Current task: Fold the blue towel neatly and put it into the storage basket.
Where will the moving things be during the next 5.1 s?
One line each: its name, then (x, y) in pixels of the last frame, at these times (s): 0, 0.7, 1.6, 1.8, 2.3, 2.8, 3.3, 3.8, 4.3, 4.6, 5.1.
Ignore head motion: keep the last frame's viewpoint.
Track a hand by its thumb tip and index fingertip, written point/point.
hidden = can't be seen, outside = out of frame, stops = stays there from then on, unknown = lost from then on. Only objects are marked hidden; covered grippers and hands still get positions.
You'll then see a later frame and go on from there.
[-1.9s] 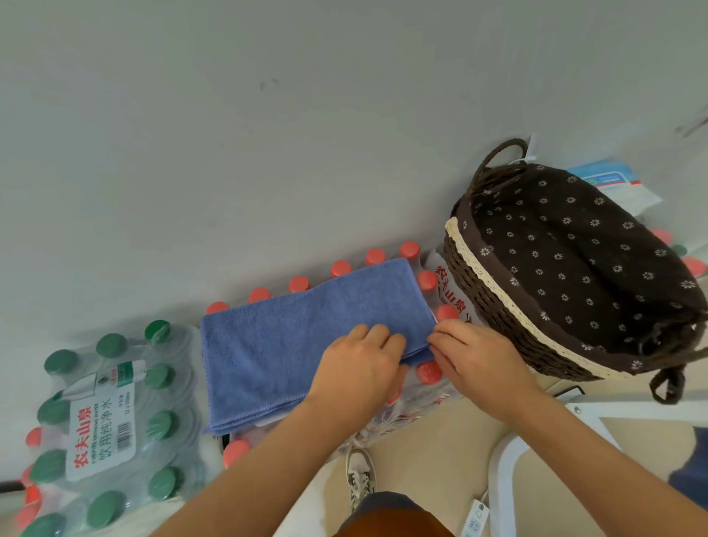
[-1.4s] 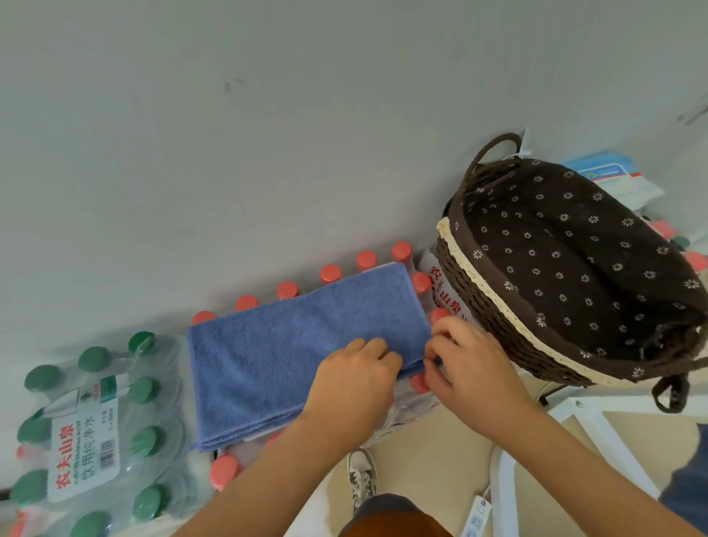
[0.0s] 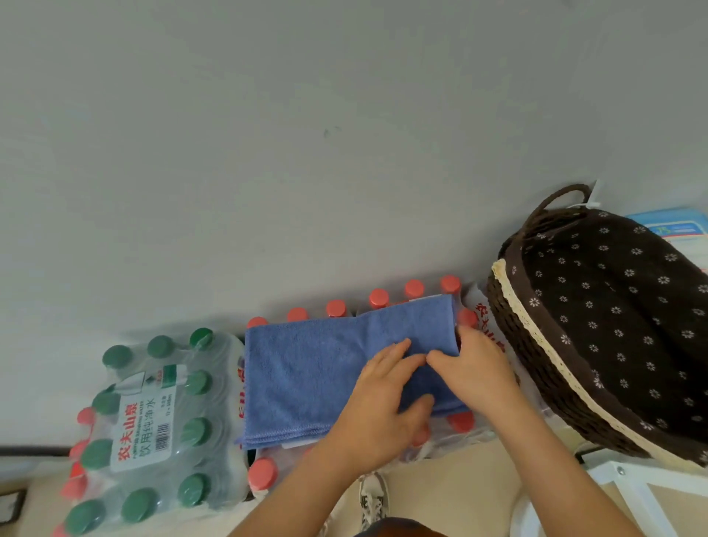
blue towel: (345, 371) (288, 389) (300, 391) (299, 399) (287, 398) (251, 340) (291, 366) (287, 415) (294, 419) (295, 414) (298, 408)
left hand: (428, 393)/(430, 350) (257, 387)/(254, 346) (250, 389)/(250, 356) (252, 392)/(238, 363) (246, 390)/(247, 382) (208, 362)/(239, 337) (250, 402)/(255, 395) (254, 467)/(268, 449) (284, 415)/(292, 370) (285, 415)/(290, 365) (273, 500)/(290, 437)
right hand: (433, 354)/(443, 358) (275, 341)/(267, 316) (269, 335)/(266, 331) (270, 349)/(267, 332) (287, 352)/(219, 331) (280, 345)/(278, 331) (353, 400)/(333, 391) (292, 401)/(310, 367) (306, 407)/(317, 365) (285, 479)/(309, 413) (331, 471)/(324, 420)

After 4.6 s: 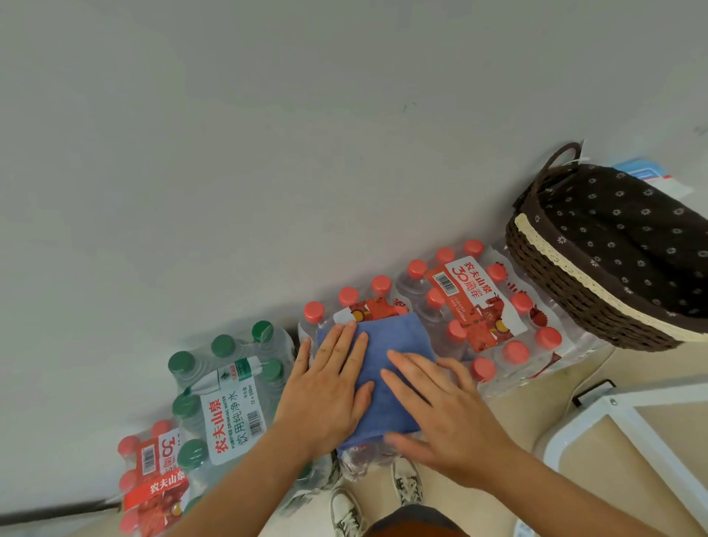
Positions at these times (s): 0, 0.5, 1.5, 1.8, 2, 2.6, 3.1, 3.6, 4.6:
blue towel: (377, 374) (377, 370) (379, 369) (379, 366) (379, 361) (381, 376) (383, 357) (372, 367) (375, 368)
left hand: (370, 376)/(356, 336) (377, 453)/(375, 397) (356, 382)/(356, 383) (346, 351)/(342, 350) (346, 346)/(347, 320) (347, 391)/(341, 374) (355, 400)/(356, 377) (352, 376)/(341, 332) (381, 361)/(372, 304)
right hand: (388, 429)/(390, 370) (421, 417)/(405, 374) (417, 363)/(410, 360) (411, 343)/(406, 335) (405, 335)/(406, 332) (409, 363)/(393, 342) (419, 383)/(409, 356) (400, 350)/(393, 324) (364, 366)/(363, 304)

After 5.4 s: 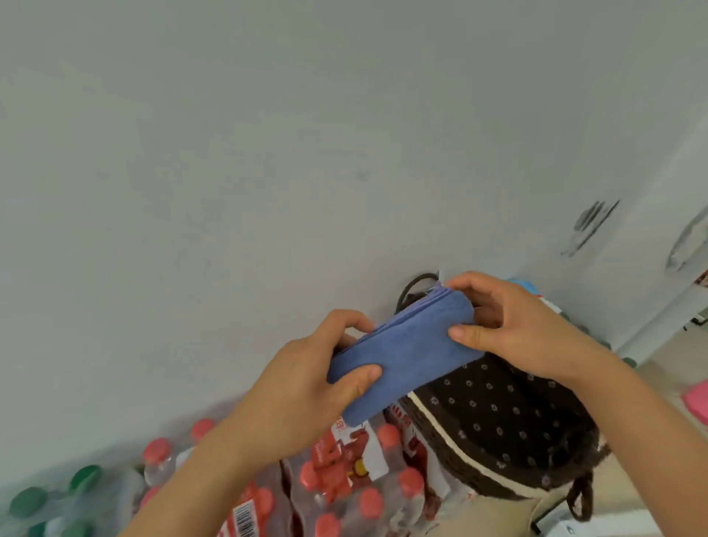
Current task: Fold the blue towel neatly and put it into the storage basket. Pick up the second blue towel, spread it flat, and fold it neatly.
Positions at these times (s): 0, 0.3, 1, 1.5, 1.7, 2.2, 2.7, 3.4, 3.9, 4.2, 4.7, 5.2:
blue towel: (407, 354) (462, 344) (424, 364) (408, 355) (411, 355) (407, 352) (412, 349) (433, 341) stops
left hand: (375, 371)/(374, 332) (464, 329)/(467, 311) (432, 344)/(430, 321) (427, 358)/(431, 327) (426, 363)/(426, 334) (427, 360)/(421, 337) (435, 371)/(430, 324) (479, 348)/(480, 351) outside outside outside outside
right hand: (441, 334)/(427, 301) (513, 323)/(491, 304) (463, 340)/(452, 332) (454, 334)/(439, 318) (463, 349)/(451, 335) (469, 366)/(458, 344) (462, 351)/(447, 322) (520, 316)/(506, 304) outside/(674, 533) outside outside outside

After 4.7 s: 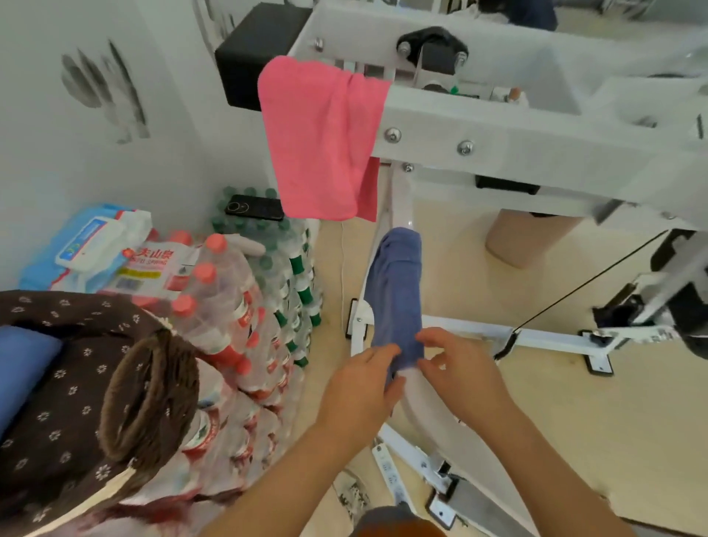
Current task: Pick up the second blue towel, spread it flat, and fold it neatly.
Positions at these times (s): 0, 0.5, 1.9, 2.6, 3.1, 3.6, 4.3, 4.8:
blue towel: (396, 297) (396, 282) outside outside outside outside outside outside
left hand: (403, 369)/(399, 344) (395, 348)/(392, 356) unknown
right hand: (420, 354)/(414, 330) (406, 349)/(405, 342) outside outside outside unknown

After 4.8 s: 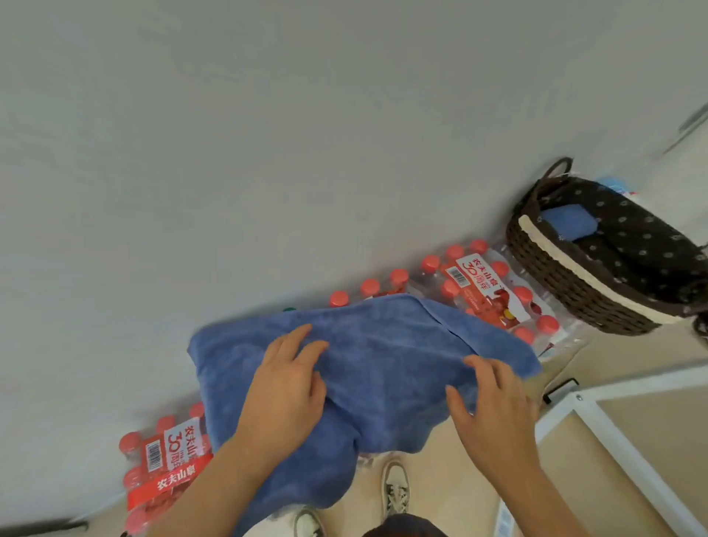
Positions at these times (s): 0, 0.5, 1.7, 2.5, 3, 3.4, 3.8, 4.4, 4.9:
blue towel: (354, 382) (349, 375) (457, 345) (460, 335) (468, 331) (455, 334) (425, 343) (410, 348) (375, 359)
left hand: (316, 380)/(326, 353) (484, 364)/(494, 365) (491, 236)/(483, 250) (475, 238)/(466, 244) (471, 231)/(461, 239) (474, 228)/(461, 229) (483, 288)/(467, 261) (276, 339)/(280, 335) (200, 346)/(198, 337)
right hand: (448, 390)/(463, 364) (494, 396)/(501, 357) (544, 297)/(543, 296) (551, 323)/(552, 321) (564, 326)/(574, 329) (506, 315)/(514, 296) (487, 314)/(501, 295) (396, 311)/(390, 294) (352, 283)/(349, 286)

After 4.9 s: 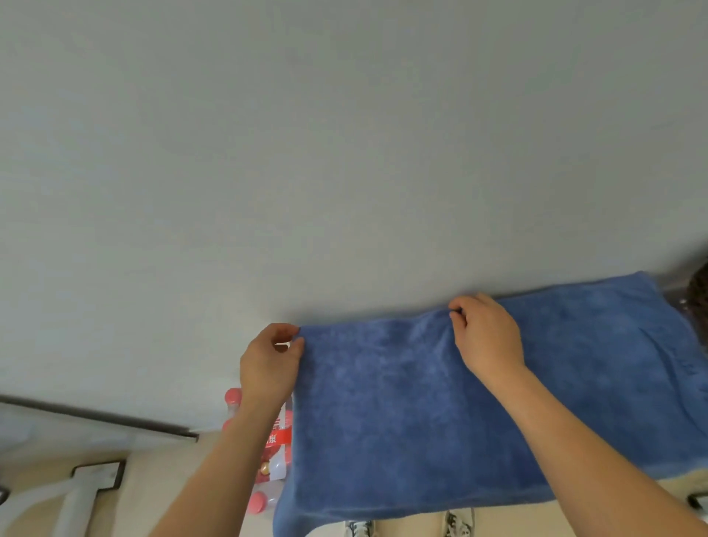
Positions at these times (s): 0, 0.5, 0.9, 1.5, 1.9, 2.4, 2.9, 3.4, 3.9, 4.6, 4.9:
blue towel: (470, 404) (479, 400) (458, 402) (457, 406) (482, 397) (571, 412) (651, 412) (596, 388) (617, 383) (668, 380) (677, 384)
left hand: (299, 338)/(299, 330) (291, 342)/(280, 333) (277, 342)/(286, 333) (290, 317)/(298, 319) (303, 292)/(310, 294) (461, 257)/(465, 260) (643, 238)/(659, 242) (603, 305)/(617, 308) (623, 293)/(638, 292) (693, 279)/outside outside
right hand: (459, 310)/(455, 312) (403, 341)/(400, 325) (298, 450)/(314, 423) (303, 377)/(303, 380) (463, 450)/(450, 450) (678, 496)/(646, 506) outside (664, 297)/(664, 290) (644, 275)/(647, 294) (705, 278)/(700, 270) outside

